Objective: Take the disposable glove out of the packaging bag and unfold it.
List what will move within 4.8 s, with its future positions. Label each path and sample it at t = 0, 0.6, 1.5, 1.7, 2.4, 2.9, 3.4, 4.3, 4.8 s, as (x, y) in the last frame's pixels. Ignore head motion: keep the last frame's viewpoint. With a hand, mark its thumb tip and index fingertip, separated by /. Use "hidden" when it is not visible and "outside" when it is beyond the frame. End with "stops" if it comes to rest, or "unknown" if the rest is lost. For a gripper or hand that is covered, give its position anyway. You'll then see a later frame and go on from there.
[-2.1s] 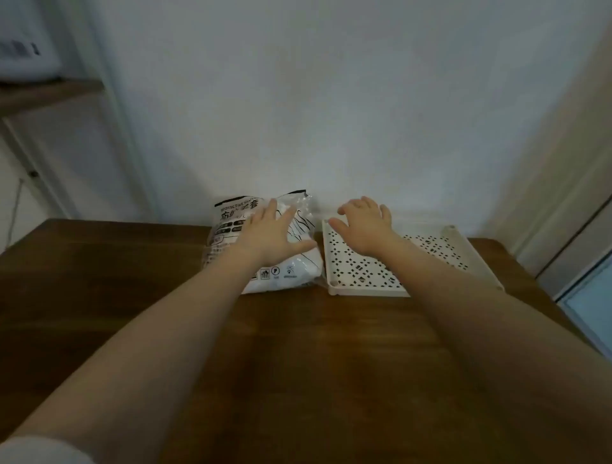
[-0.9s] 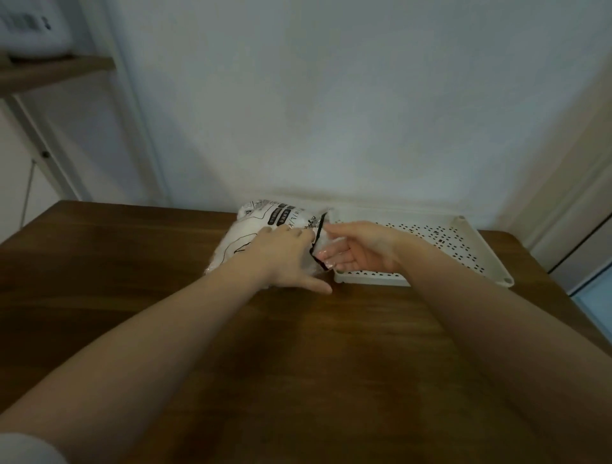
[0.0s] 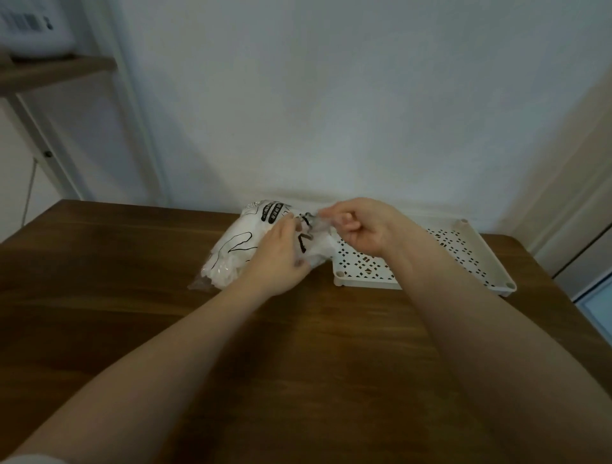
printed clear plastic glove bag: (260, 242) (233, 244) (247, 261) (249, 262) (224, 254) stops
white perforated storage tray: (421, 253) (416, 251) (443, 295) stops
white disposable glove: hidden (294, 240) (305, 286) (318, 277) (346, 233) (403, 267) (381, 278) (429, 294) (396, 300)
left hand: (317, 257)/(302, 229) (272, 212)/(278, 236) (286, 260)/(302, 273) (319, 286)/(307, 267) (282, 266)/(271, 240) (400, 272)/(398, 243) (365, 256)/(375, 266) (399, 304)/(392, 294) (348, 292)/(345, 280)
right hand: (323, 217)/(318, 215) (334, 289)/(336, 269) (310, 285)/(306, 276) (316, 261)/(314, 265) (394, 178)/(392, 190) (409, 168)/(408, 170) (468, 214)/(458, 221) (448, 274)/(450, 270) (425, 278)/(451, 283)

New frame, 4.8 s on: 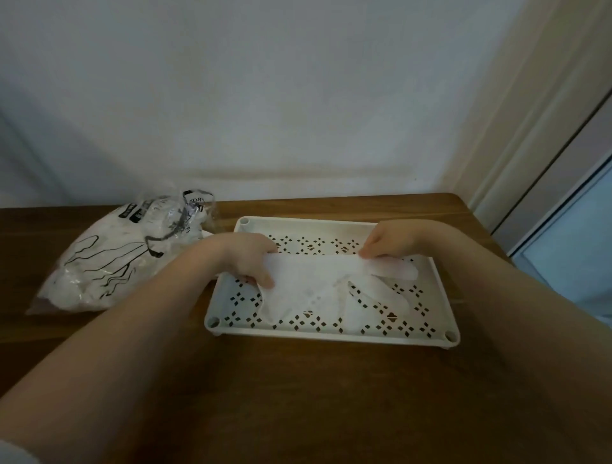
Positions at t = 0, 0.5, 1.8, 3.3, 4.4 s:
white disposable glove: (327, 282) (330, 282) (338, 249) (328, 262) (335, 279)
left hand: (274, 281)/(273, 267) (326, 298)/(323, 270) (310, 211)/(300, 225) (270, 276)/(308, 242) (304, 271)/(279, 253)
right hand: (357, 253)/(381, 257) (352, 280)/(325, 264) (378, 235)/(383, 247) (382, 258)/(364, 246) (374, 246)/(373, 249)

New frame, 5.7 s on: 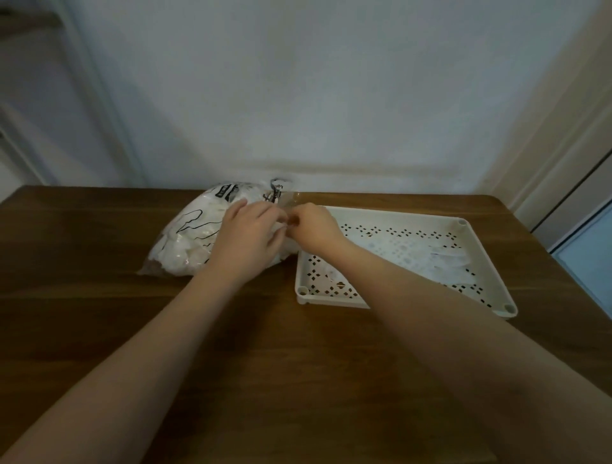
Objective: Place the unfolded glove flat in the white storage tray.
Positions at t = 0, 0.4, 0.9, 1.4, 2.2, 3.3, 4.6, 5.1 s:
white disposable glove: (288, 234) (297, 211) (366, 226) (394, 268) (431, 260) (401, 259) (388, 254) (392, 250)
left hand: (283, 225)/(285, 217) (277, 230)/(271, 237) (372, 222)/(345, 203) (405, 239)/(400, 243) (381, 241)/(380, 239) (351, 233)/(346, 243) (373, 257)/(366, 230) (377, 265)/(360, 221)
right hand: (282, 226)/(284, 226) (325, 185)/(316, 190) (386, 180)/(374, 181) (417, 201)/(399, 205) (431, 221)/(422, 230) (431, 238)/(444, 247) (410, 273)/(376, 239) (390, 268)/(408, 236)

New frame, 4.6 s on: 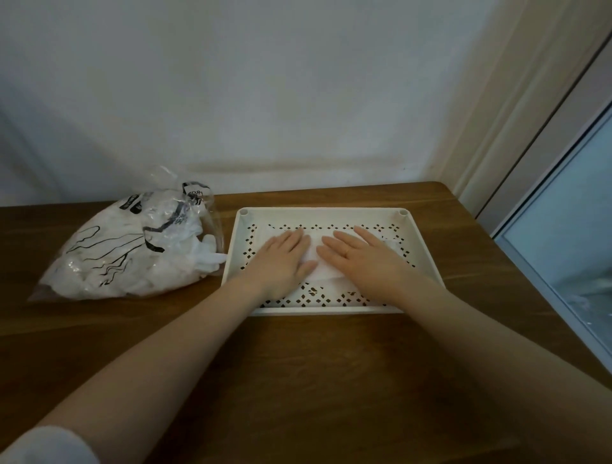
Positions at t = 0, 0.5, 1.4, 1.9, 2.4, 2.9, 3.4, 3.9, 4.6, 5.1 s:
white disposable glove: (323, 256) (327, 251) (350, 270) (350, 270) (350, 270) (350, 270) hidden hidden hidden hidden
white disposable glove: hidden hidden (180, 259) (242, 242) (281, 262) (304, 274) (333, 251) (339, 258) (330, 261) (360, 297)
left hand: (314, 259)/(309, 231) (317, 267)/(300, 222) (208, 249)/(211, 238) (199, 257)/(194, 239) (263, 222)/(264, 234) (311, 232)/(311, 231) (293, 206)/(302, 208) (286, 225)/(281, 238) (329, 264)/(323, 234) (267, 223)/(284, 211)
right hand: (352, 273)/(314, 240) (330, 270)/(353, 233) (213, 238)/(213, 251) (288, 187)/(282, 195) (330, 211)/(320, 216) (325, 225)/(302, 225) (385, 234)/(385, 240) (367, 230)/(387, 239) (331, 269)/(324, 236) (291, 240)/(286, 225)

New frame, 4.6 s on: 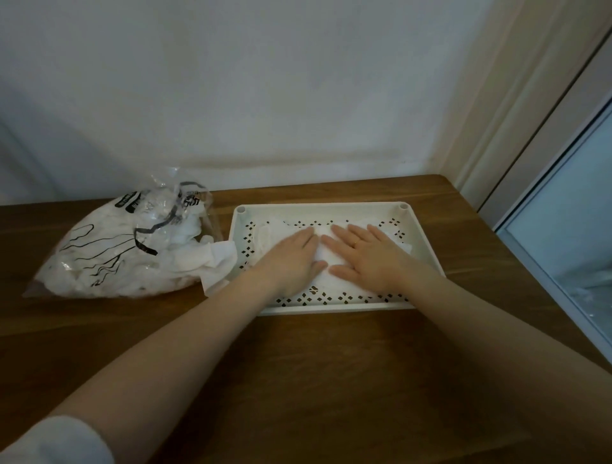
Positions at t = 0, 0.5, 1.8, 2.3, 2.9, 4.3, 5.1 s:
white disposable glove: (327, 256) (357, 294) (357, 294) (357, 294) hidden hidden hidden
white disposable glove: (210, 260) (210, 260) (285, 260) (289, 260) (329, 252) (319, 261) (304, 248)
left hand: (327, 259)/(321, 228) (262, 218)/(280, 205) (261, 224)/(252, 230) (267, 222)/(272, 201) (303, 215)/(302, 220) (304, 239)/(292, 240) (272, 311)/(272, 274)
right hand: (329, 264)/(322, 230) (288, 235)/(283, 220) (287, 197)/(274, 189) (304, 248)/(291, 238) (360, 231)/(353, 233) (325, 245)/(332, 225) (257, 230)/(252, 227)

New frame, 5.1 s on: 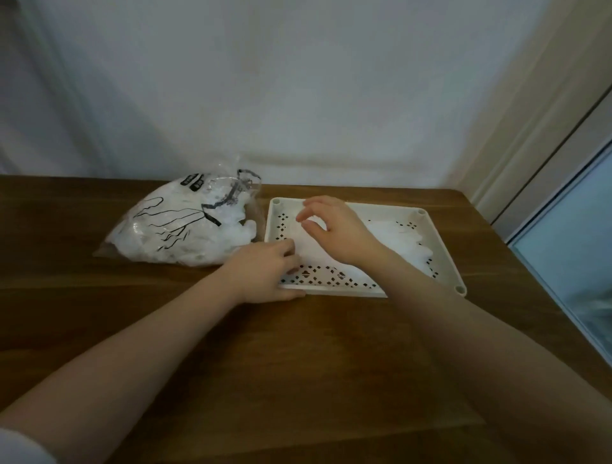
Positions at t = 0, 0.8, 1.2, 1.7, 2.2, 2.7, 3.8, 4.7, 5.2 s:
printed clear plastic glove bag: (184, 217) (173, 217) (171, 215) (166, 207) (157, 218) (168, 219) stops
white perforated storage tray: (361, 247) (346, 238) stops
white disposable glove: hidden (231, 246) (239, 211) (270, 219) (298, 217) (318, 224) (338, 225) (364, 178) (339, 234)
left hand: (309, 290)/(307, 259) (236, 256)/(227, 245) (236, 227)/(225, 219) (223, 223)/(211, 236) (239, 229)/(242, 187) (282, 203)/(301, 198) (335, 204)/(321, 206) (327, 170)/(330, 174) (286, 233)/(296, 244)
right hand: (301, 217)/(294, 215) (233, 243)/(236, 244) (255, 190)/(247, 195) (275, 195)/(277, 190) (295, 210)/(289, 210) (328, 198)/(323, 193) (350, 196)/(340, 202) (407, 162)/(395, 160) (358, 236)/(372, 254)

